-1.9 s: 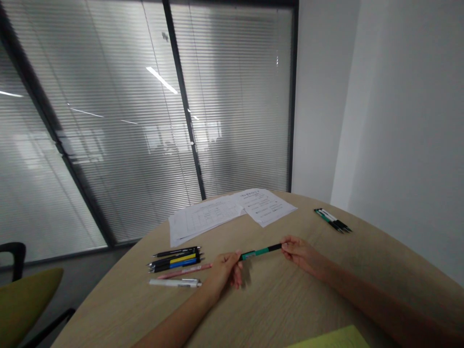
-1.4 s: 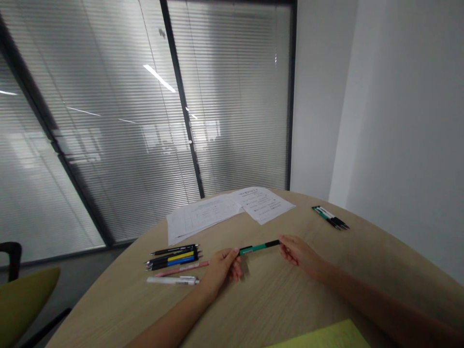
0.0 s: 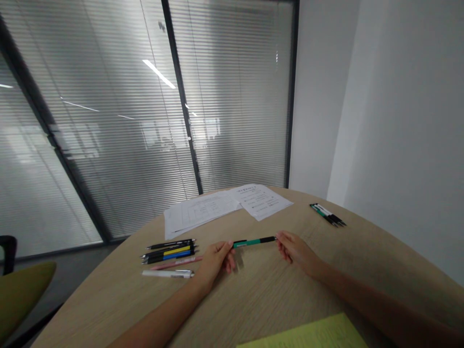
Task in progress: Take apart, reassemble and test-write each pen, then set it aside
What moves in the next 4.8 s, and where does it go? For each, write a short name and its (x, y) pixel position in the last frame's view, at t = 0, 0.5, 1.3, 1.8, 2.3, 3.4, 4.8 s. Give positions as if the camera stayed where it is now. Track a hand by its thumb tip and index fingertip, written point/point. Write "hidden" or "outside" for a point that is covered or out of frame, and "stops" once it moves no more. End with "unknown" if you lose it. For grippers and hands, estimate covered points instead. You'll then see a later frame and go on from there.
green pen barrel: (251, 243) (250, 242) (246, 237) (243, 234) (246, 236) (248, 240) (243, 233)
black rubber pen grip: (268, 240) (267, 238) (261, 232) (258, 228) (261, 231) (263, 238) (257, 228)
metal pen tip cone: (277, 238) (276, 238) hidden hidden hidden hidden (291, 231)
right hand: (275, 234)/(279, 247) (274, 234)/(277, 245) (283, 228)/(283, 230) (289, 228)/(288, 228) (295, 234)/(291, 232) (278, 238)/(274, 240) (289, 219)/(287, 220)

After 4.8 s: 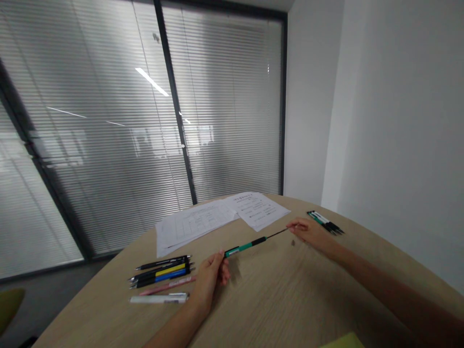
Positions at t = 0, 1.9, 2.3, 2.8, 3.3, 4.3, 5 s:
green pen barrel: (243, 247) (243, 247) (248, 252) (237, 243) (237, 245) (240, 246) (245, 236)
black rubber pen grip: (258, 241) (258, 240) (264, 247) (250, 236) (250, 239) (251, 246) (250, 246)
thin ink refill: (276, 233) (268, 236) (275, 243) (276, 229) (277, 246) stops
left hand: (227, 251)/(228, 264) (227, 250)/(228, 265) (230, 251)/(231, 268) (220, 248)/(224, 261) (223, 248)/(226, 261) (235, 246)/(231, 256) (243, 224)/(244, 223)

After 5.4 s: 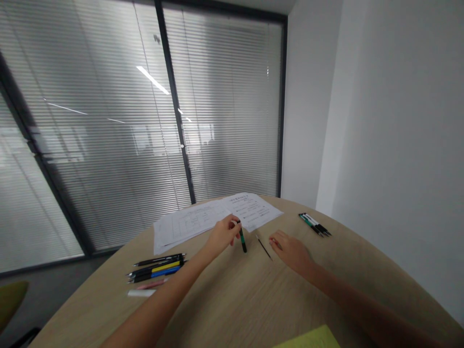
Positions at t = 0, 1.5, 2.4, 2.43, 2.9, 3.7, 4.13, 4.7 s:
green pen barrel: (241, 237) (199, 255) (220, 268) (223, 272) (219, 281) (224, 282) (228, 287) (232, 286)
black rubber pen grip: (244, 247) (242, 255) (230, 256) (230, 256) (230, 256) (253, 280) (255, 276) (257, 274)
left hand: (240, 224)/(241, 225) (182, 266)/(185, 268) (208, 288)/(211, 284) (209, 289)/(212, 286) (201, 285)/(203, 291) (207, 285)/(206, 292) (210, 290)/(209, 297) (215, 294)/(213, 301)
right hand: (272, 241)/(271, 243) (246, 256)/(246, 258) (257, 245)/(257, 248) (260, 246)/(259, 249) (244, 259)/(241, 256) (264, 280)/(259, 278) (267, 278)/(262, 275) (266, 274)/(264, 272)

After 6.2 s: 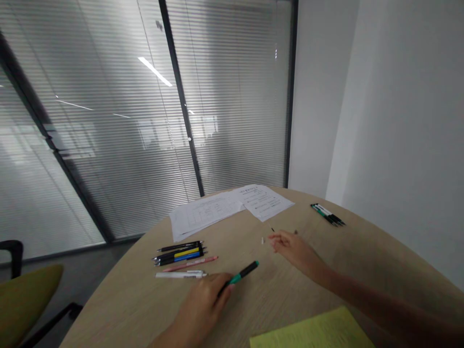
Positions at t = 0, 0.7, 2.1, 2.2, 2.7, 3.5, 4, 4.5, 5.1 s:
green pen barrel: (235, 279) (237, 279) (250, 300) (248, 298) (237, 281) stops
black rubber pen grip: (248, 270) (250, 274) (264, 292) (262, 288) (243, 269) (248, 277) (251, 277) stops
thin ink refill: (273, 230) (273, 230) (273, 230) (273, 230) (273, 230) (277, 251) (280, 261) (284, 259) (283, 260)
small white plastic pen plunger: (262, 240) (265, 251) (277, 286) hidden hidden hidden hidden hidden hidden
left hand: (231, 287)/(236, 287) (229, 285)/(235, 283) (248, 307)/(252, 304) (246, 304)/(248, 305) (236, 287)/(242, 296) (236, 289)/(239, 285) (235, 289)/(237, 286) (233, 285)/(235, 282) (235, 286)/(236, 286)
right hand: (271, 248)/(266, 243) (269, 252)/(265, 255) (287, 295)/(274, 277) (289, 283)/(276, 264) (285, 243)/(285, 245) (285, 261)/(276, 256) (290, 266)/(286, 268) (296, 255)/(293, 261) (297, 256)/(290, 262)

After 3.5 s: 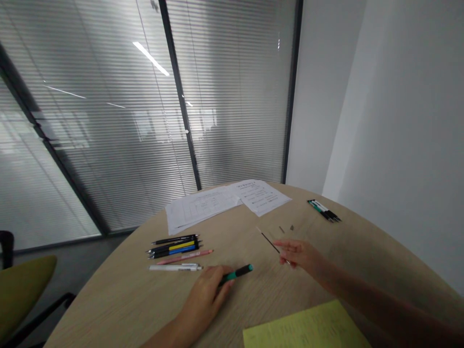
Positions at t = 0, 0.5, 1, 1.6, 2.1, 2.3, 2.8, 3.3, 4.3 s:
green pen barrel: (231, 276) (233, 277) (230, 274) (232, 276) (240, 288) (230, 276) (233, 280) stops
black rubber pen grip: (243, 271) (245, 271) (243, 266) (245, 268) (255, 283) (238, 262) (246, 274) stops
thin ink refill: (273, 246) (275, 256) (279, 254) (279, 255) (274, 278) (249, 250) (260, 267) (260, 268) (264, 270)
small pen spring: (281, 229) (281, 229) (281, 229) (281, 229) (281, 229) (281, 229) (281, 231) (284, 241) (272, 266)
left hand: (230, 282)/(234, 278) (230, 282)/(232, 279) (227, 279)/(230, 275) (229, 280)/(231, 279) (237, 292)/(239, 290) (230, 282)/(233, 280) (232, 286)/(234, 284) (231, 282)/(234, 280) (230, 281)/(233, 280)
right hand: (280, 255)/(272, 250) (285, 260)/(281, 262) (291, 249)/(288, 255) (292, 251)/(286, 256) (286, 275)/(274, 260) (294, 241)/(284, 236) (286, 242)/(280, 237) (289, 243)/(287, 243) (280, 264)/(279, 270)

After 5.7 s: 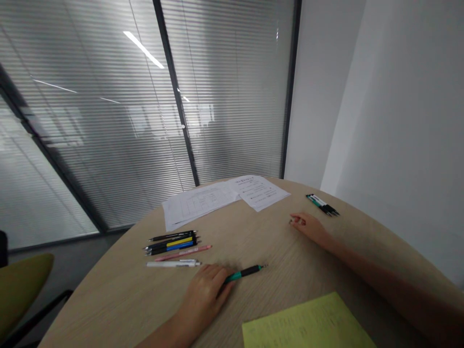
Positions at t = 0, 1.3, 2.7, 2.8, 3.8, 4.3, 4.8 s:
green pen barrel: (236, 276) (241, 284) (245, 294) stops
black rubber pen grip: (249, 271) (256, 280) (259, 288) (260, 287) (262, 291) stops
metal pen tip cone: (291, 221) (276, 274) (274, 282) (274, 282) (278, 287) stops
left hand: (231, 281)/(234, 281) (237, 288)/(240, 287) (238, 298)/(244, 296) stops
right hand: (294, 222)/(290, 218) (275, 280)/(272, 278) (275, 283)/(274, 288) (274, 282)/(273, 287) (276, 288)/(277, 293) (277, 292)/(273, 286) (276, 295)/(274, 288)

